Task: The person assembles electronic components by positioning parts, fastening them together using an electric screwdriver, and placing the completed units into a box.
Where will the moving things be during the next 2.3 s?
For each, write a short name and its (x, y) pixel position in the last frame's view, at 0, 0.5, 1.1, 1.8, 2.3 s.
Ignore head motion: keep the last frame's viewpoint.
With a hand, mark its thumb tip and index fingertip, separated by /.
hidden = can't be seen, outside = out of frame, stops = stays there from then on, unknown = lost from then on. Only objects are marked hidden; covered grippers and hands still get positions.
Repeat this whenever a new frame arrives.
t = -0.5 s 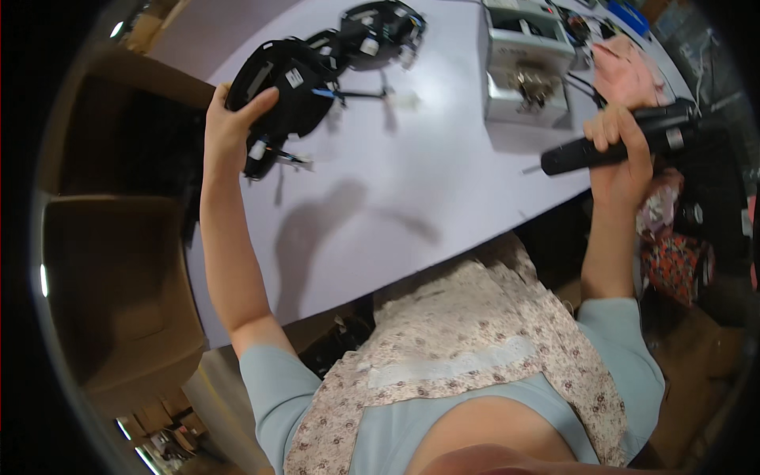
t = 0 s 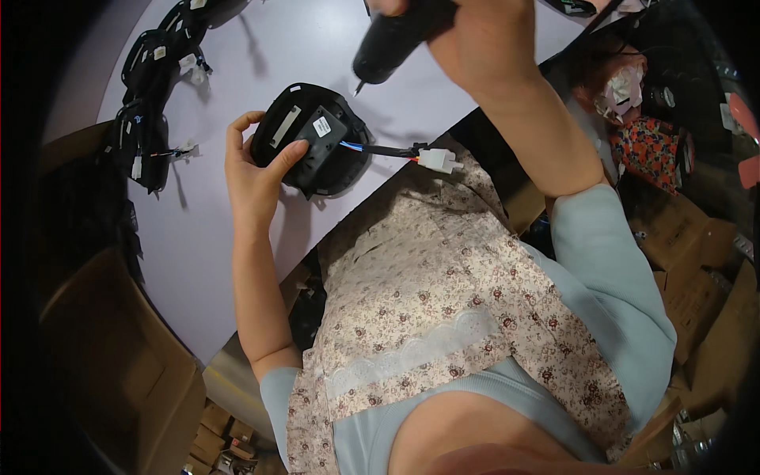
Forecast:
black electric screwdriver: (404, 26) (328, 63) (237, 70) outside outside
left hand: (306, 141)/(270, 120) (304, 143)/(274, 119) (307, 139)/(276, 114) (312, 147)/(269, 123) (347, 177)/(290, 143)
right hand: outside (263, 55)/(268, 38) (225, 139)/(198, 92) outside unknown

